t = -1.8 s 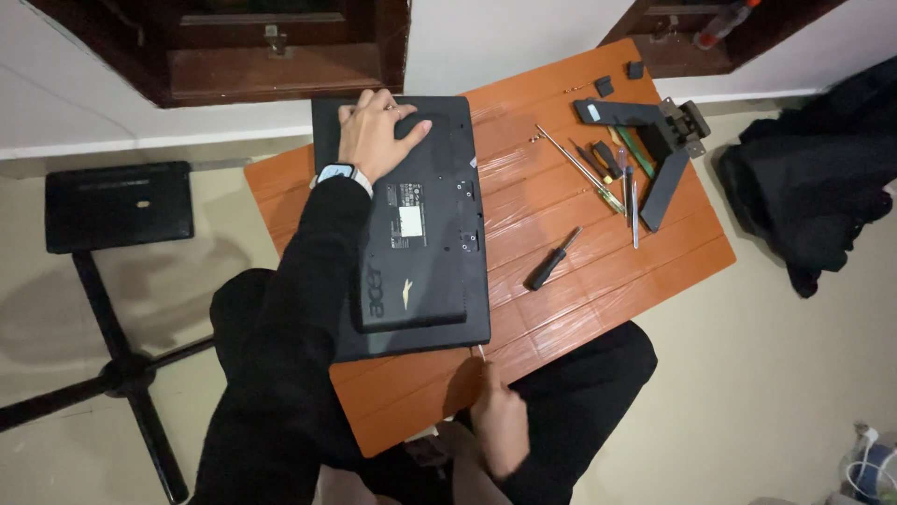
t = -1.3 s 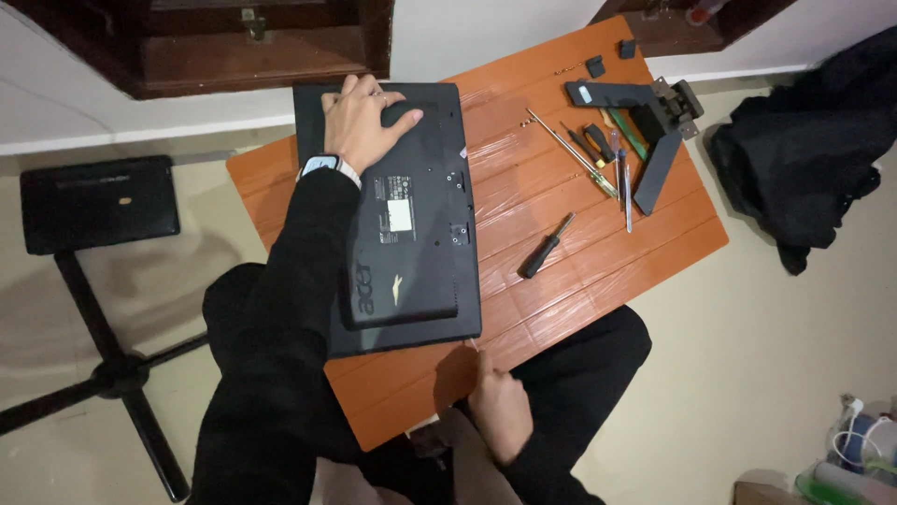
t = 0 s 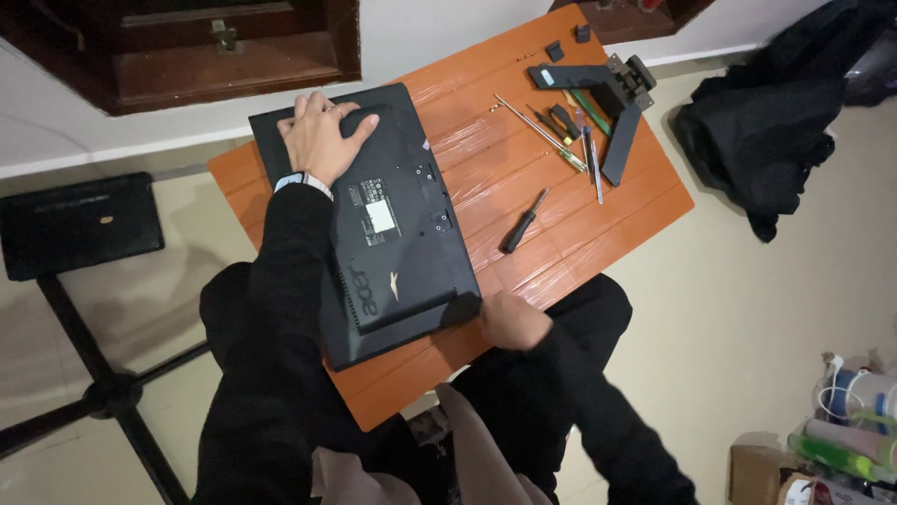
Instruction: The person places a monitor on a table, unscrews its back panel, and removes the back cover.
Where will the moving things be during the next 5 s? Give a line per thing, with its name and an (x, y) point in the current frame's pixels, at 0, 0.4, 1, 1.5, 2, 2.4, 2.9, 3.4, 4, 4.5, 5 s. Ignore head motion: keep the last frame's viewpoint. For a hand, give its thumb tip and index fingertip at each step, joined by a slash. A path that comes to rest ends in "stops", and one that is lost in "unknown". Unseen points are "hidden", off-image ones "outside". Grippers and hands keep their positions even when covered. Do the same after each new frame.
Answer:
small screwdriver with clear purple handle: (486, 316) (484, 318) (479, 324) (487, 321) (470, 335) (468, 334) (474, 330) (466, 335) (470, 326) (432, 355) (425, 356)
right hand: (484, 326)/(490, 321) (490, 338)/(486, 329) (498, 352)/(486, 330) (504, 335)/(498, 334) (492, 357)/(476, 337) (482, 353)/(480, 349) (485, 348)/(479, 346) (480, 360)/(471, 334) (469, 339)/(482, 342) (434, 394)/(437, 357) (438, 387)/(434, 361)

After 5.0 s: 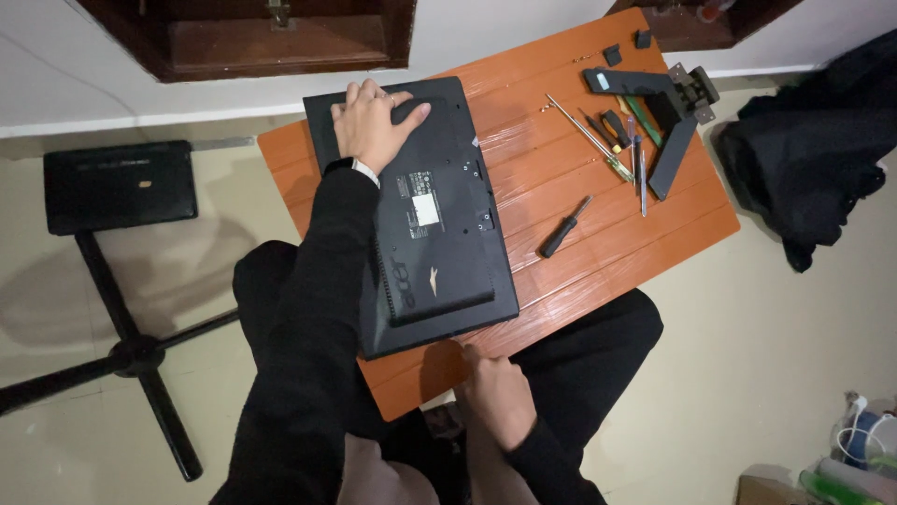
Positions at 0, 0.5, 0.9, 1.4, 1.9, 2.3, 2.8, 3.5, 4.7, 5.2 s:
black Acer monitor: (415, 216) (415, 217) (414, 215) (414, 216) (412, 217) (416, 213) (421, 187) (397, 169) (379, 176) (376, 177)
small screwdriver with clear purple handle: (462, 346) (464, 346) (464, 336) (458, 343) (463, 345) (483, 329) (537, 251) (523, 200) (506, 288) (510, 284)
left hand: (430, 107)/(409, 96) (430, 108)/(408, 98) (429, 106)/(409, 96) (427, 106)/(407, 97) (424, 108)/(404, 97) (419, 102)/(397, 97) (362, 105)/(326, 93) (308, 108)/(305, 82) (280, 125)/(275, 101) (278, 123)/(274, 100)
right hand: (473, 378)/(471, 352) (472, 374)/(472, 355) (472, 358)/(470, 359) (464, 375)/(465, 338) (473, 368)/(467, 351) (494, 350)/(488, 344) (538, 252)/(547, 260) (522, 211)/(523, 194) (509, 307)/(507, 287) (512, 299)/(508, 279)

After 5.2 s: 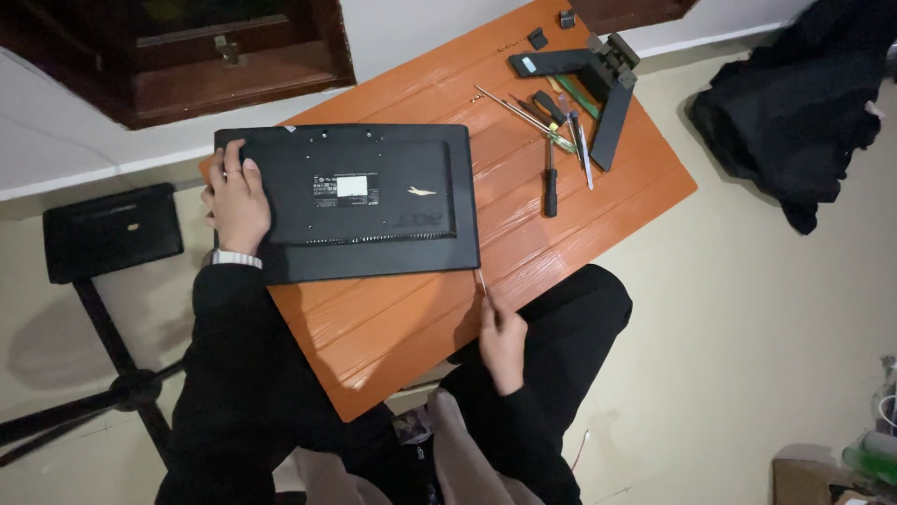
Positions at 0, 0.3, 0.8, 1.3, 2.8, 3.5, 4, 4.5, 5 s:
black Acer monitor: (346, 201) (347, 205) (356, 218) (387, 280) (341, 289) (360, 272) (358, 289) (371, 290) (382, 286)
small screwdriver with clear purple handle: (485, 288) (480, 283) (496, 281) (541, 325) (494, 320) (437, 399) (499, 305) (514, 272) (538, 222)
left hand: (245, 162)/(241, 142) (243, 168)/(240, 145) (254, 189)/(250, 163) (289, 273)/(274, 244) (326, 302)/(271, 276) (332, 255)/(336, 211) (290, 319)/(289, 300) (303, 326)/(308, 309) (313, 315)/(317, 298)
right hand: (488, 302)/(483, 283) (483, 294)/(477, 284) (497, 293)/(494, 274) (541, 332)/(532, 328) (473, 338)/(484, 334) (422, 420)/(441, 422) (471, 321)/(479, 314) (499, 291)/(499, 287) (497, 228)/(524, 229)

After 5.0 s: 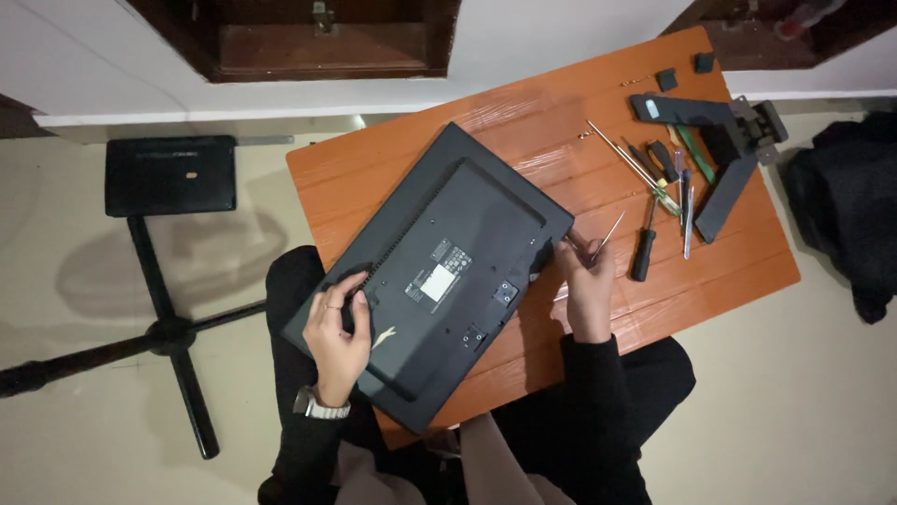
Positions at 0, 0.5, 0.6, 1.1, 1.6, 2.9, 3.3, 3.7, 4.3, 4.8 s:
black Acer monitor: (430, 276) (441, 279) (444, 280) (454, 234) (440, 220) (437, 231) stops
black-handled screwdriver: (646, 243) (646, 243) (646, 243) (646, 243) (642, 232) (634, 261) (638, 264) (634, 290) (500, 312) (487, 307)
small screwdriver with clear purple handle: (604, 243) (607, 274) (594, 298) (605, 275) (582, 279) stops
left hand: (358, 294)/(365, 277) (364, 287)/(371, 270) (366, 278)/(372, 262) (382, 196)/(376, 175) (372, 181)/(357, 180) (360, 186)/(358, 189) (363, 187)/(361, 190) (361, 190)/(362, 188) (361, 192)/(360, 179) (367, 194)/(356, 168)
right hand: (559, 241)/(589, 247) (564, 274)/(586, 277) (559, 287)/(575, 289) (594, 285)/(608, 266) (624, 249)/(641, 252) (639, 273)/(641, 281) (659, 272)/(649, 276) (681, 283)/(678, 276) (540, 292)/(540, 275) (507, 300)/(520, 277)

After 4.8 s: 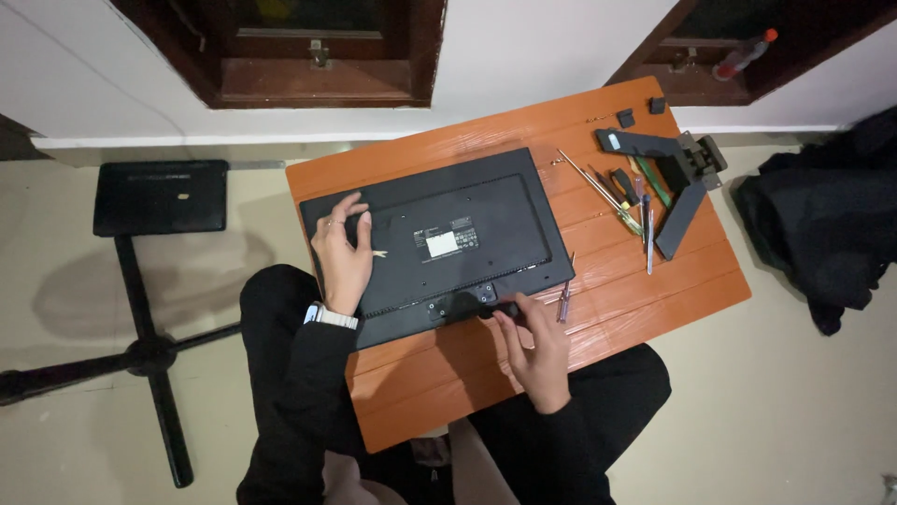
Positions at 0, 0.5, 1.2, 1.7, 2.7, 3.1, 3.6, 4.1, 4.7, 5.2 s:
left hand: (365, 217)/(356, 193) (373, 244)/(326, 212) (420, 280)/(433, 263) (418, 283)/(431, 267) (484, 330)/(489, 318) (477, 328)/(480, 324) (472, 343)/(457, 306) (478, 328)/(479, 313) (480, 320)/(485, 312) (484, 315)/(480, 308)
right hand: (498, 315)/(510, 294) (514, 312)/(501, 286) (491, 313)/(489, 299) (494, 323)/(479, 316) (497, 343)/(490, 329) (478, 327)/(487, 315) (495, 328)/(498, 331) (492, 320)/(480, 316) (502, 314)/(498, 313) (485, 308)/(495, 289)

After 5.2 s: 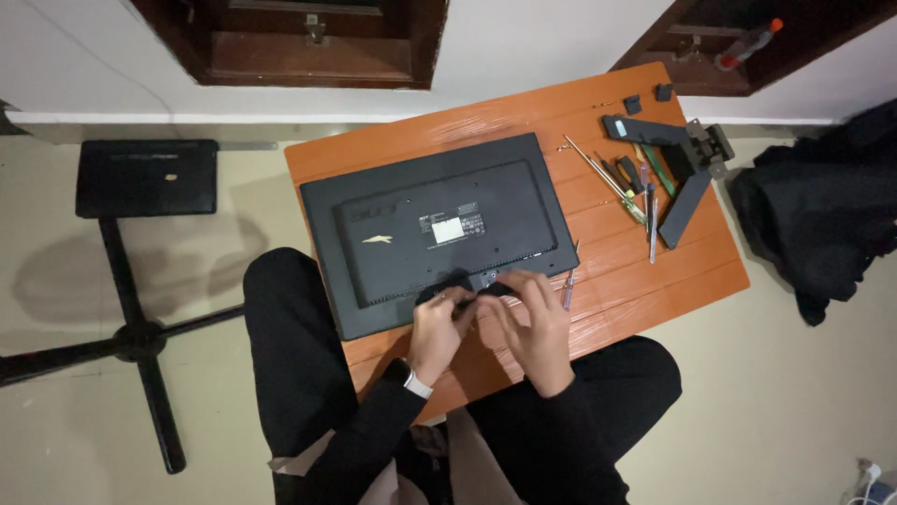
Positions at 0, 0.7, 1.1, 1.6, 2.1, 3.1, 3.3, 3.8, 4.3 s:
black-handled screwdriver: (489, 290) (482, 302) (485, 307) (480, 304) (485, 293) (509, 286) (526, 295) (552, 294) (567, 326)
left hand: (481, 306)/(478, 299) (475, 316)/(477, 297) (469, 319)/(480, 297) (462, 313)/(474, 293) (466, 306)/(478, 294) (463, 306)/(474, 287) (467, 308)/(471, 300) (457, 314)/(463, 303) (460, 294)/(465, 292)
right hand: (485, 299)/(496, 280) (490, 305)/(476, 310) (480, 318)/(484, 312) (495, 310)/(482, 279) (472, 302)/(482, 288) (522, 281)/(524, 274) (533, 285)/(540, 277) (559, 293)/(574, 284) (576, 321)/(592, 319)

